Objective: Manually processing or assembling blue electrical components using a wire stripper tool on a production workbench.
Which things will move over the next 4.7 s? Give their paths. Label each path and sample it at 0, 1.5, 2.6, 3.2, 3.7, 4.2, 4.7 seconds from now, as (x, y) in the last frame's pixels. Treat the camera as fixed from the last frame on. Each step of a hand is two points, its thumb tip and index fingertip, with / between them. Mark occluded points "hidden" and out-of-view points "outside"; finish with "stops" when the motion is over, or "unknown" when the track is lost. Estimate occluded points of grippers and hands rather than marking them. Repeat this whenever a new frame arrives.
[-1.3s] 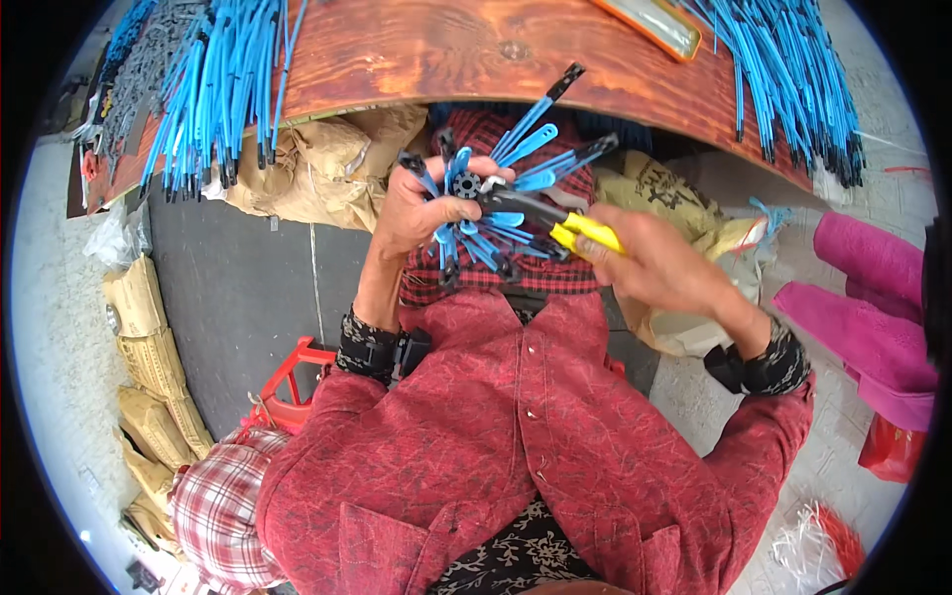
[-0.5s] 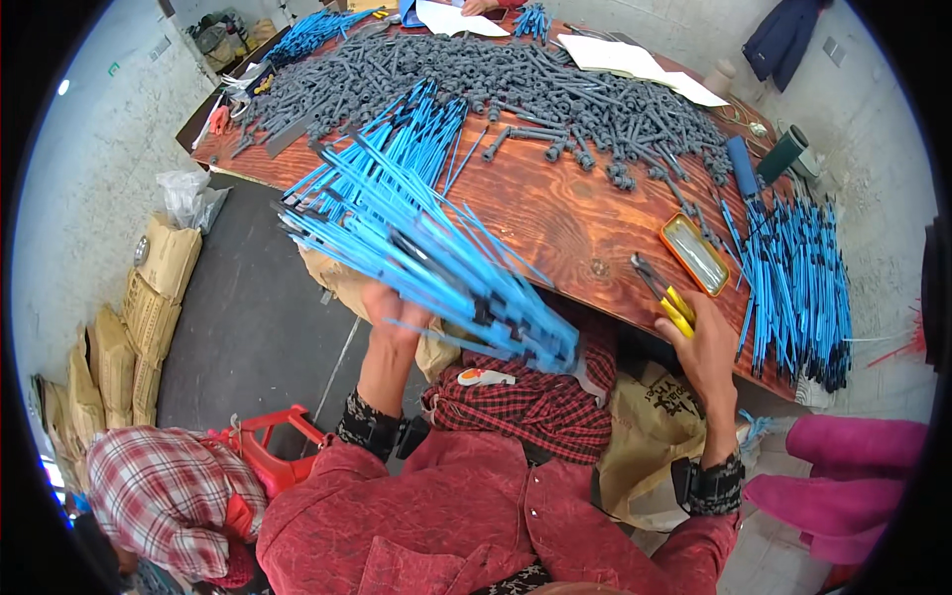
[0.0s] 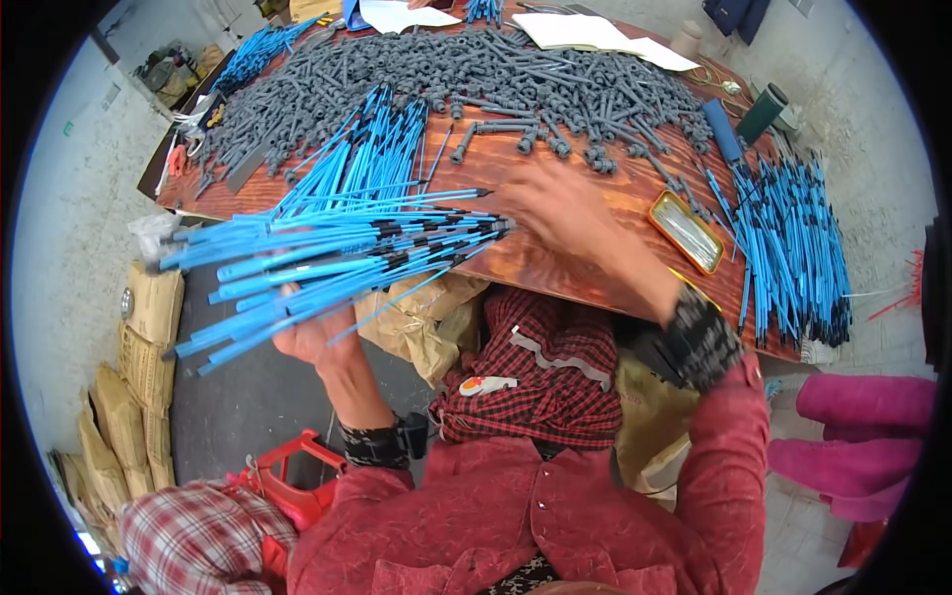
assembled blue umbrella rib frame: (339, 260) (415, 195) hidden hidden hidden hidden hidden
bunch of blue ribs: hidden hidden (760, 271) (692, 230) (652, 244) (616, 261) (612, 264)
left hand: (281, 297)/(272, 248) (369, 261)/(379, 237) (483, 231)/(479, 203) (648, 203)/(623, 146) (585, 151)/(595, 160) (577, 162)/(579, 172) (608, 179)/(604, 179)
right hand: (529, 213)/(521, 192) (430, 164)/(433, 176) (791, 295)/(777, 304) (731, 313)/(734, 313) (682, 340)/(691, 340) (634, 346)/(643, 347) (624, 360)/(617, 361)

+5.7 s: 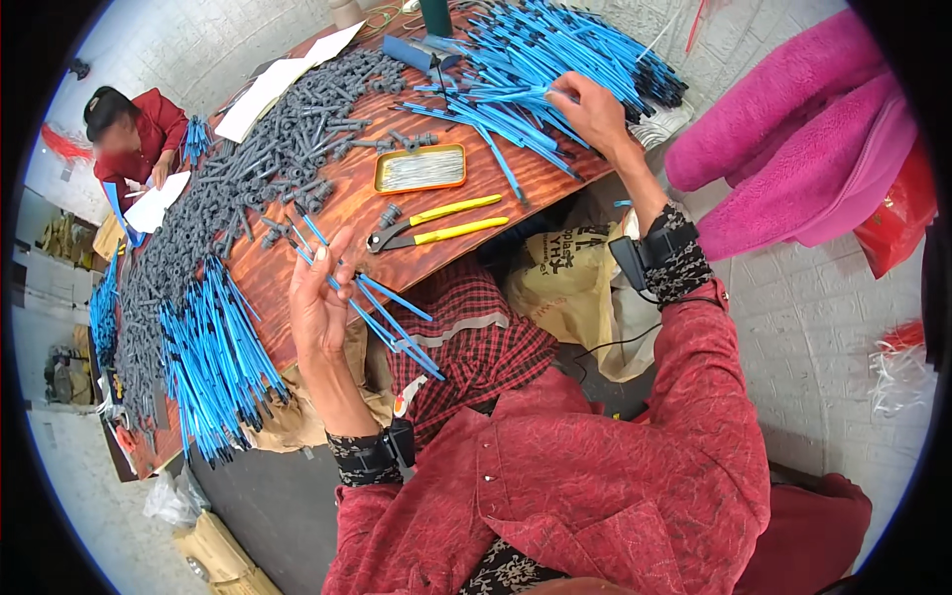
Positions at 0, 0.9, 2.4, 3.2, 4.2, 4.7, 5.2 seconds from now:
bunch of blue ribs: (361, 295) (347, 255) (349, 278) (360, 303) (380, 303) (374, 289) (348, 301)
blue ribs with black joints: (491, 95) (421, 117) (361, 253) hidden hidden hidden hidden
blue ribs with black joints: hidden hidden hidden (489, 96) (484, 83) (446, 63) (355, 227)
left hand: (320, 245)/(322, 237) (293, 211)/(291, 203) (281, 240)/(293, 207) (278, 267)/(297, 250) (304, 251)/(313, 232) (299, 242)/(304, 221) (273, 249)/(285, 223)
right hand: (549, 101)/(556, 97) (528, 140)/(528, 167) (450, 295)/(457, 305) (532, 113)/(546, 107) (511, 95)/(526, 99) (514, 96)/(518, 106) (462, 228)/(476, 233)

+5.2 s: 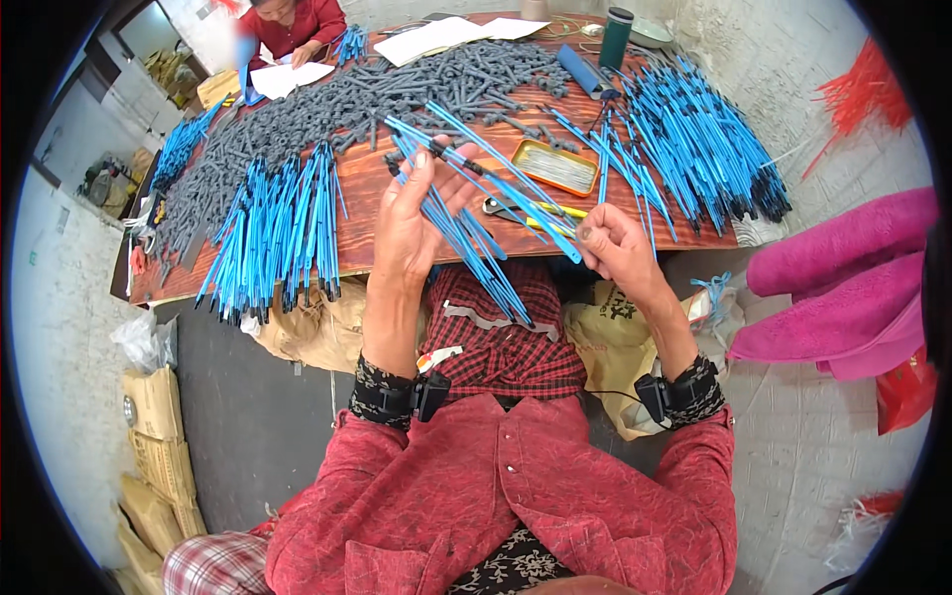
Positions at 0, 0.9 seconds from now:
blue ribs with black joints: (498, 178) (480, 191)
right hand: (581, 227)/(587, 238) (548, 259)/(546, 261)

